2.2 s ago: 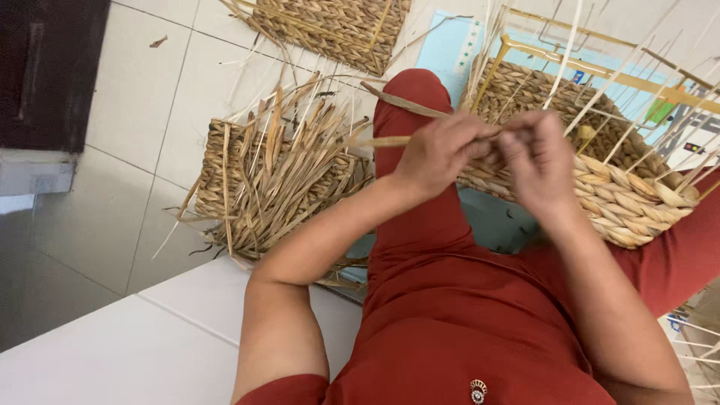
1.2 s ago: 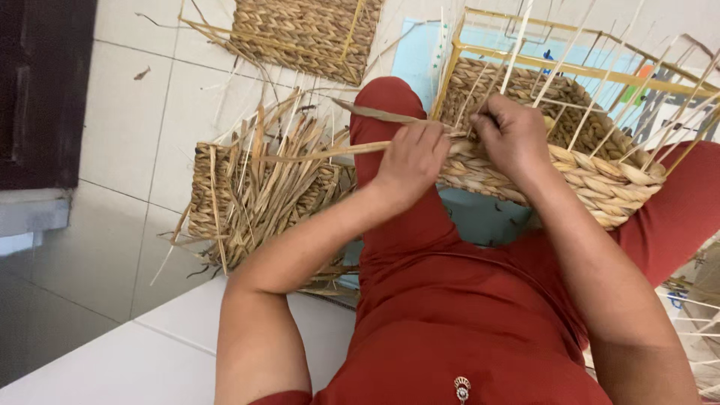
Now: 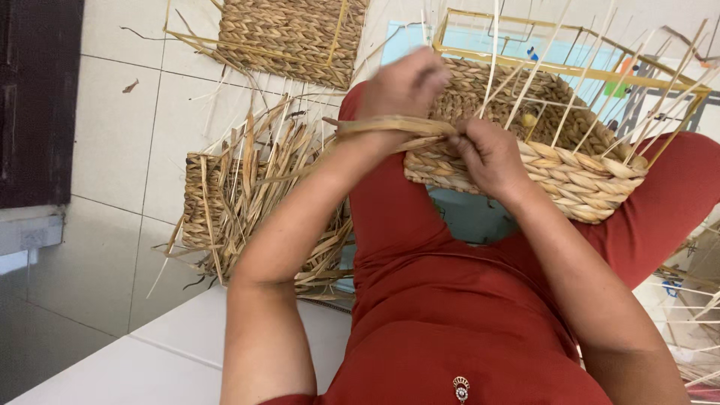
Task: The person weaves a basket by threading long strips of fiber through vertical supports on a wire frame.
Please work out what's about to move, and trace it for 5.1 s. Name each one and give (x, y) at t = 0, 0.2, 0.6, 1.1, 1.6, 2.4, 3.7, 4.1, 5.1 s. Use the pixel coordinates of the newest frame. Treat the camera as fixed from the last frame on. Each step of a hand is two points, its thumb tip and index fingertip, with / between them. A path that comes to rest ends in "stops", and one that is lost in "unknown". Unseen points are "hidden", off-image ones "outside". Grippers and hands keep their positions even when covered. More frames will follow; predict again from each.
dried fiber strip: (388, 124) (372, 140) (389, 185) (353, 145) (413, 136) (398, 158) (379, 163) (364, 175) (445, 212)
long fiber strip with dark tip: (416, 143) (412, 90) (420, 134) hidden hidden (438, 60) (347, 121) (321, 137) (463, 233)
left hand: (441, 81)/(437, 93) (443, 157)/(445, 174) (409, 132)/(408, 125) (419, 161)/(414, 154) (406, 132)/(402, 130) (416, 92)/(412, 83) (281, 118)/(290, 114) (264, 144)/(272, 143) (419, 164)/(409, 145)
right hand: (451, 140)/(456, 136) (450, 118)/(457, 116) (445, 131)/(439, 126) (446, 125)/(442, 118) (419, 139)/(434, 139) (430, 119)/(435, 120) (431, 133)/(423, 120) (384, 132)/(359, 107) (446, 176)/(439, 160)

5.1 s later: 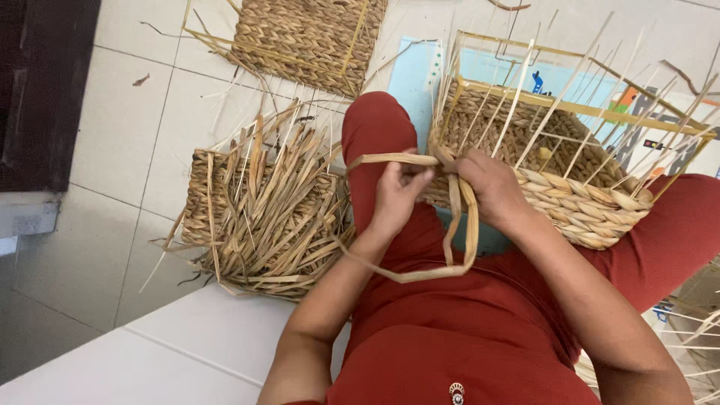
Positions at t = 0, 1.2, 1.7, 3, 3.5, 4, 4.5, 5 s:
wire-frame basket with partly woven sides: (551, 146) (555, 147) (553, 151) (559, 154) (559, 151) (567, 152) (559, 151) (561, 153)
dried fiber strip: (453, 219) (406, 236) (417, 165) (490, 109) (610, 239) (641, 262) (611, 266) (640, 274)
long fiber strip with dark tip: (469, 242) (422, 259) (455, 221) (506, 273) (466, 214) (568, 178) (547, 201) (663, 223)
left hand: (429, 172)/(420, 152) (417, 150)/(424, 133) (431, 166)/(434, 162) (450, 157)/(449, 156) (461, 159)/(459, 159) (461, 157)/(458, 158) (467, 153)/(460, 154) (462, 151)/(462, 145)
right hand: (456, 184)/(451, 169) (436, 169)/(432, 159) (498, 271)/(483, 251) (493, 187)/(488, 182) (490, 257)/(519, 232) (481, 174)/(486, 157) (497, 196)/(482, 188) (520, 187)/(525, 181)

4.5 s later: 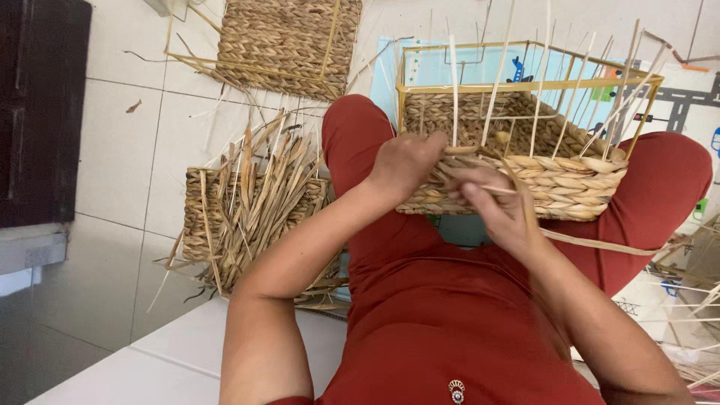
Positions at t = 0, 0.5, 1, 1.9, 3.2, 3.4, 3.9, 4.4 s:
wire-frame basket with partly woven sides: (518, 135) (520, 137) (518, 138) (517, 141) (514, 141) (511, 139) (510, 139) (503, 135)
dried fiber strip: (591, 243) (618, 248) (626, 211) (565, 227) (608, 149) (598, 111) (566, 162) (565, 164)
long fiber strip with dark tip: (520, 186) (630, 194) (639, 191) hidden hidden (481, 190) (478, 191) (530, 233)
left hand: (440, 147)/(433, 148) (434, 145)/(433, 140) (462, 160)/(456, 158) (447, 172)/(452, 165) (473, 161)/(469, 165) (468, 163)/(464, 165) (476, 162)/(471, 162) (473, 153)/(470, 154)
right hand: (469, 186)/(454, 179) (492, 175)/(495, 168) (485, 159)/(487, 150) (457, 149)/(462, 154) (499, 165)/(504, 160) (493, 163)/(487, 147) (522, 187)/(519, 158) (542, 179)/(550, 172)

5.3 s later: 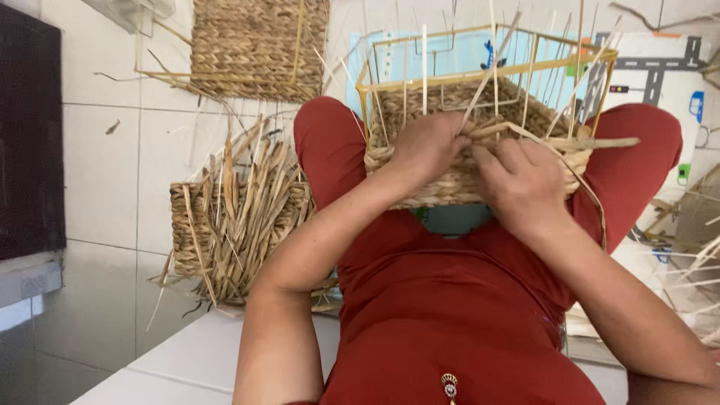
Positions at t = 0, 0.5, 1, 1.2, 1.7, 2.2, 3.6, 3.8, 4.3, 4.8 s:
wire-frame basket with partly woven sides: (481, 121) (477, 123) (477, 123) (478, 123) (476, 120) (475, 123) (470, 126) stops
dried fiber strip: (579, 144) (480, 223) (490, 212) (494, 215) (491, 214) (493, 217) (485, 213) (483, 213) (480, 193) (506, 189)
long fiber strip with dark tip: (557, 158) (576, 158) (552, 90) (554, 92) (529, 73) (458, 116) (633, 174) (611, 184) (549, 200) (494, 214)
left hand: (468, 141)/(464, 141) (461, 151)/(459, 144) (451, 150)/(453, 152) (445, 148)/(453, 151) (461, 149)/(450, 109) (462, 145)/(457, 147) (451, 144)/(455, 141) (450, 143)/(454, 144) (471, 145)/(465, 151) (470, 139)/(468, 141)
right hand: (477, 157)/(485, 148) (480, 140)/(478, 128) (488, 127)/(480, 118) (481, 132)/(479, 122) (490, 153)/(497, 137) (514, 144)/(525, 123) (541, 143)/(536, 132) (472, 157)/(481, 147) (480, 177)/(482, 173) (479, 156)/(483, 151)

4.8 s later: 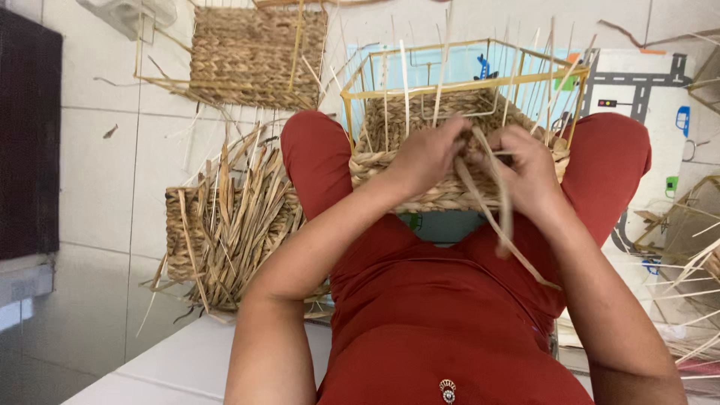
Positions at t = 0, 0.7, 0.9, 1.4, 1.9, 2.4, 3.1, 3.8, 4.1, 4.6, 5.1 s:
dried fiber strip: (501, 191) (505, 157) (509, 152) (516, 155) (512, 156) (514, 157) (510, 162) (493, 166) (493, 166) (505, 160) hidden
long fiber strip with dark tip: (489, 216) (519, 236) (512, 223) (512, 223) (512, 223) (512, 223) (512, 223) (512, 223) (512, 223) (523, 239) (512, 235)
flat tan fiber strip: hidden hidden hidden hidden hidden hidden hidden (521, 196) (551, 204) (621, 207) (591, 187)
left hand: (465, 142)/(463, 144) (479, 137)/(477, 146) (409, 123)/(406, 102) (269, 220)/(265, 220) (268, 200)/(269, 202) (264, 198)/(257, 199) (284, 190)/(283, 192) (435, 174)/(438, 165) (484, 192)/(484, 193) (475, 151)/(473, 145) (469, 146)/(468, 160)
right hand: (474, 159)/(478, 154) (515, 169)/(522, 169) (526, 164)/(535, 162) (538, 177)/(546, 177) (537, 178)/(544, 174) (542, 186)/(546, 184) (539, 183)/(542, 181) (571, 221)/(569, 203) (523, 214)/(525, 194) (510, 176)/(511, 169) (476, 153)/(481, 147)

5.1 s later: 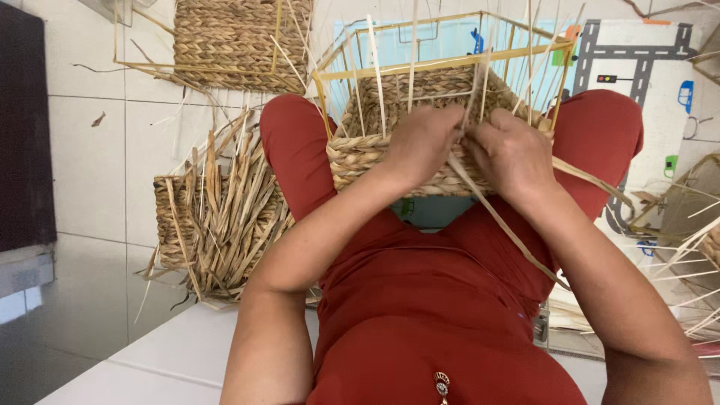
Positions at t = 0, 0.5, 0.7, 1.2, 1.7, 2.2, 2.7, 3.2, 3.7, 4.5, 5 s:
long fiber strip with dark tip: (504, 227) (517, 142) (585, 122) (521, 155) (532, 135) (525, 141) (538, 193) (514, 164) (532, 185) (569, 121) (610, 105)
flat tan fiber strip: (585, 178) (505, 156) (495, 149) (486, 153) (523, 182) (502, 168) (576, 187) (573, 128) (546, 135) (563, 145) (536, 153)
left hand: (461, 135)/(459, 150) (477, 154)/(474, 140) (473, 134)/(471, 137) (475, 120)/(469, 128) (476, 129)/(475, 137) (495, 130)/(494, 128) (501, 129)/(493, 140) (501, 127)/(496, 120) (508, 131)/(497, 147) (535, 142)/(534, 142) (530, 146)/(525, 138)
right hand: (468, 142)/(473, 136) (551, 155)/(544, 150) (527, 140)/(525, 142) (512, 131)/(503, 136) (541, 133)/(550, 122) (497, 190)/(517, 173) (538, 125)/(512, 120) (534, 186)/(590, 112) (545, 144)/(550, 138) (602, 113)/(598, 116) (527, 130)/(521, 123)

